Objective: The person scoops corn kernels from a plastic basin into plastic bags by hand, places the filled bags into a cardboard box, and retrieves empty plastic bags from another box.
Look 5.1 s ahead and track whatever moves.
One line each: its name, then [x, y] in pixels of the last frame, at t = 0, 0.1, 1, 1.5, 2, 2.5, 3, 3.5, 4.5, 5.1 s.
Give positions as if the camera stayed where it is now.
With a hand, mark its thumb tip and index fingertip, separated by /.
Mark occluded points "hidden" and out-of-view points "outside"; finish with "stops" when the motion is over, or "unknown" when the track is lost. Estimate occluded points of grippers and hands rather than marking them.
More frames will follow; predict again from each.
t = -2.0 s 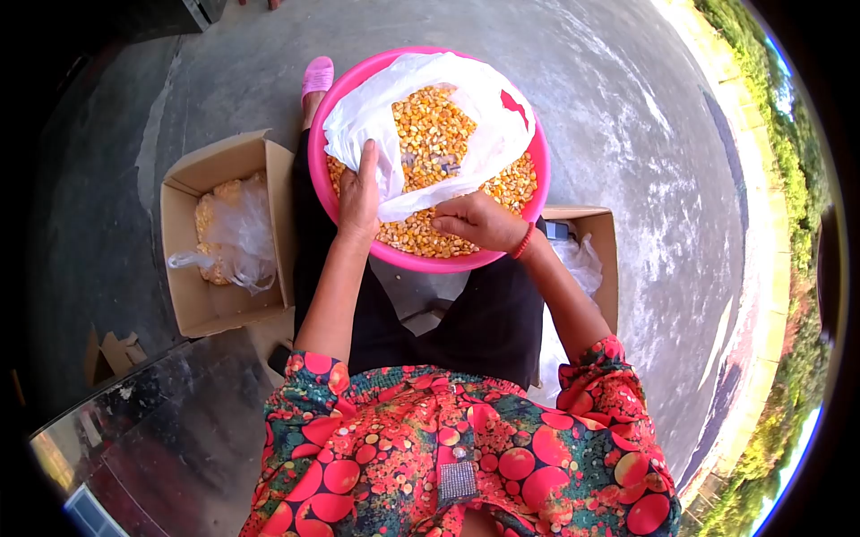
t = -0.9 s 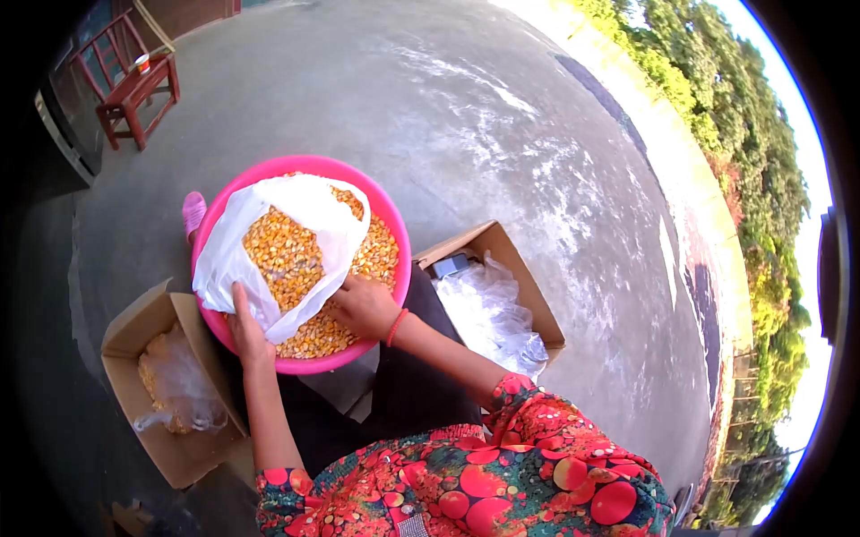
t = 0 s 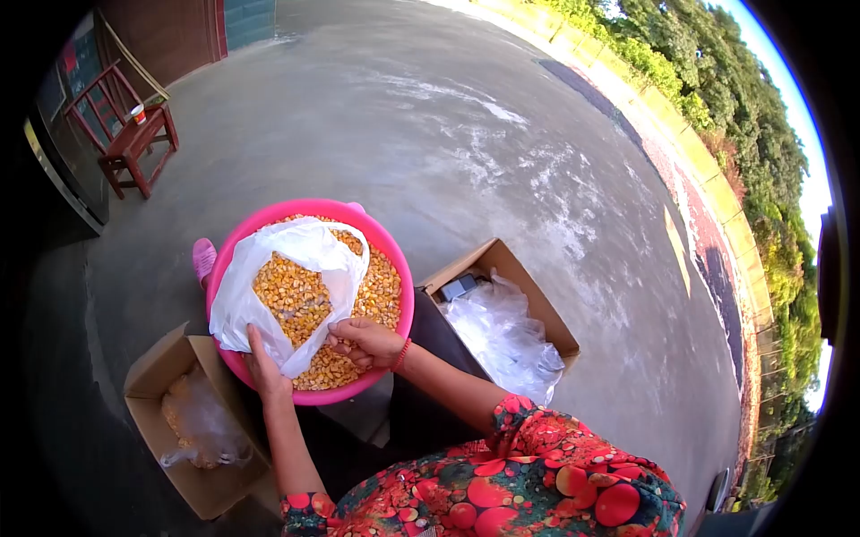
right hand: [332, 327]/[334, 343] [330, 321]/[334, 341] [339, 348]/[337, 340] [309, 370]/[301, 362] [325, 336]/[328, 351] [279, 278]/[276, 288] [314, 360]/[314, 353] [310, 364]/[310, 365] [285, 298]/[281, 307] [307, 376]/[306, 366]

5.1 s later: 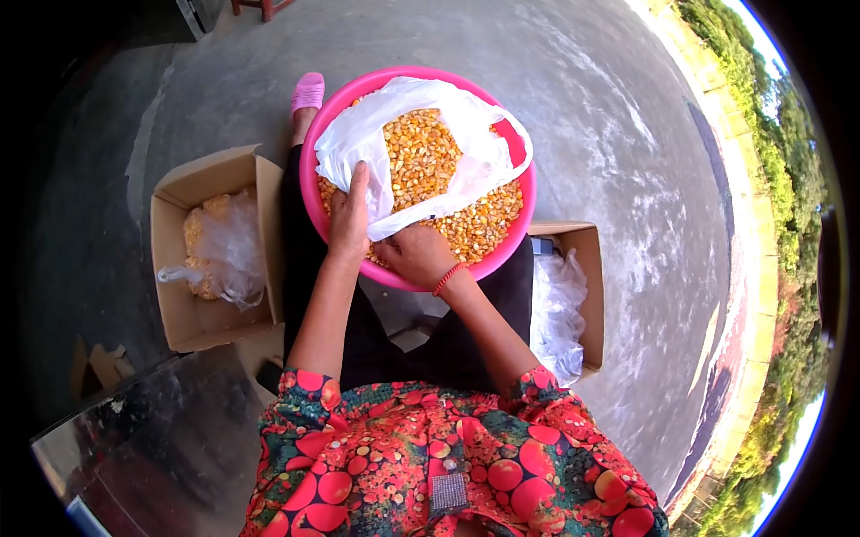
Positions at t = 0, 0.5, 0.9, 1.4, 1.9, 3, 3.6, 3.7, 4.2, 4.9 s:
white plastic bag: [419, 152] [416, 151] [417, 152] [416, 152] [415, 157] [437, 83] [431, 150] [431, 153] [425, 151] [411, 156]
left hand: [357, 162]/[369, 160] [358, 162]/[368, 159] [358, 161]/[369, 159] [358, 161]/[369, 158] [353, 164]/[361, 159] [350, 52]/[345, 51] [369, 182]/[364, 166] [369, 188]/[363, 168] [352, 179]/[351, 164] [348, 187]/[354, 171]
right hand: [383, 249]/[385, 238] [424, 222]/[418, 236] [492, 149]/[475, 165] [419, 203]/[415, 205] [419, 238]/[416, 223] [491, 119]/[484, 108] [450, 208]/[453, 197] [434, 211]/[437, 203] [445, 207]/[438, 212] [443, 124]/[422, 125]

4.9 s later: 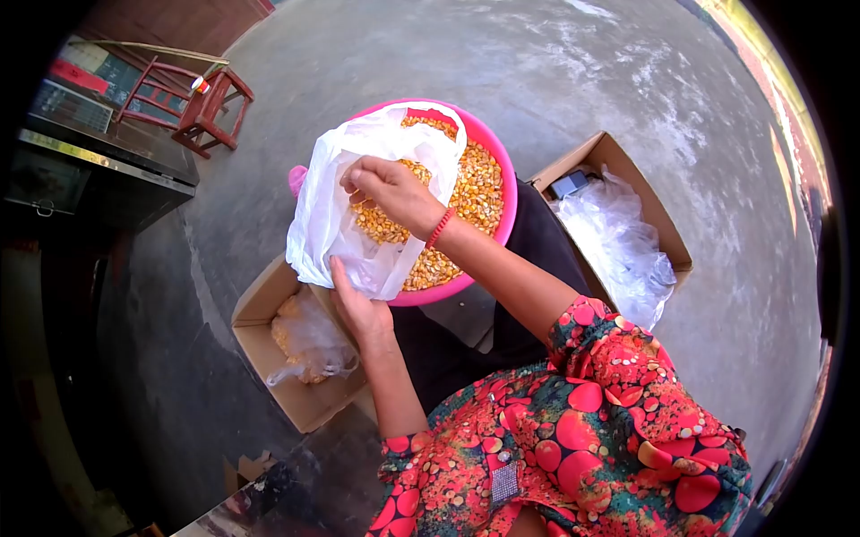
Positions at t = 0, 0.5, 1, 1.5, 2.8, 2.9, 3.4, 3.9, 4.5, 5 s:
white plastic bag: [365, 204] [373, 200] [375, 201] hidden [349, 203] [353, 203] [199, 300] [330, 355] [350, 364] [355, 363]
right hand: [353, 175]/[345, 183] [441, 253]/[434, 247] [422, 263]/[423, 249] [439, 197]/[438, 208] [392, 244]/[377, 232] [388, 246]/[366, 237] [454, 184]/[440, 183] [443, 214]/[433, 217] [456, 296]/[447, 295] [463, 298]/[456, 296]

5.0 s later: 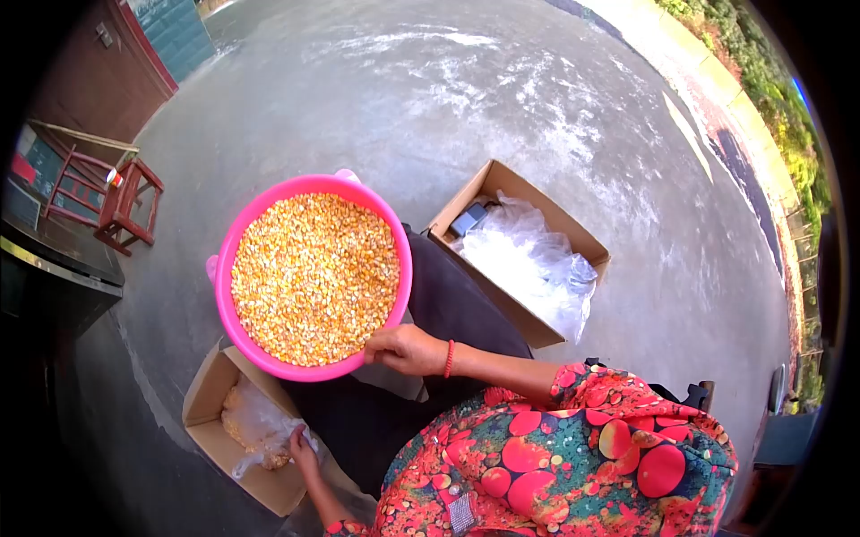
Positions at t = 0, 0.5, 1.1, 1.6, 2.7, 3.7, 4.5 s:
left hand: [300, 435]/[300, 426] [298, 425]/[298, 420] [289, 416]/[286, 413] [293, 370]/[284, 360] [325, 382]/[300, 368] [331, 385]/[311, 368] [315, 383]/[292, 371]
right hand: [381, 359]/[374, 358] [403, 365]/[396, 366] [433, 345]/[429, 345] [443, 318]/[431, 309] [440, 294]/[428, 269] stops

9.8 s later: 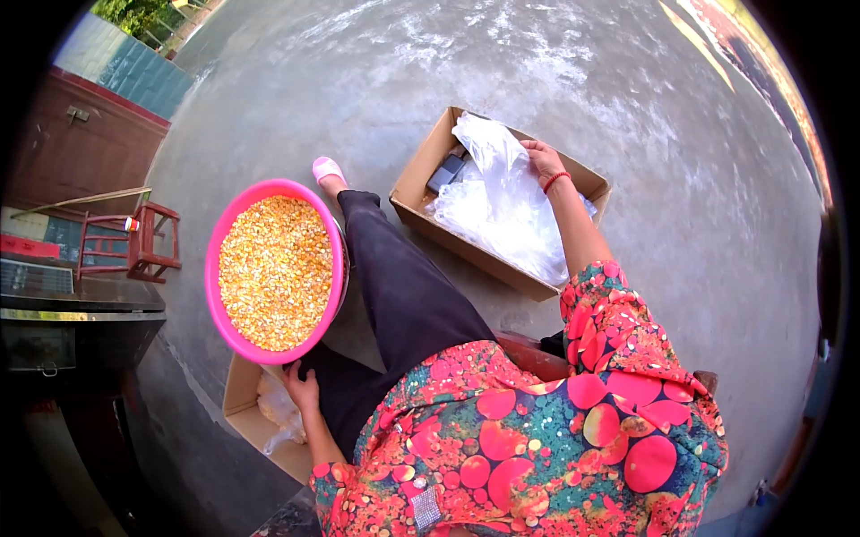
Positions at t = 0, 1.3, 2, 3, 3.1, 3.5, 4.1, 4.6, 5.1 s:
clear plastic bag: [497, 164] [271, 311] [268, 328] [314, 305] [310, 306] [293, 316] [266, 327] [267, 300] [269, 309]
left hand: [310, 371]/[298, 362] [264, 321]/[258, 311] [249, 368]/[252, 369] [238, 317]/[240, 314] [224, 319]/[225, 315] [250, 309]/[222, 297] [217, 307]/[218, 307] [248, 327]/[252, 324] [248, 365]/[239, 340]
right hand: [521, 149]/[517, 143] [274, 251]/[269, 248] [293, 284]/[262, 255] [356, 214]/[360, 216] [356, 212]/[360, 215] [333, 244]/[327, 242] [299, 293]/[294, 287] [281, 275]/[278, 256] [309, 261]/[291, 255]

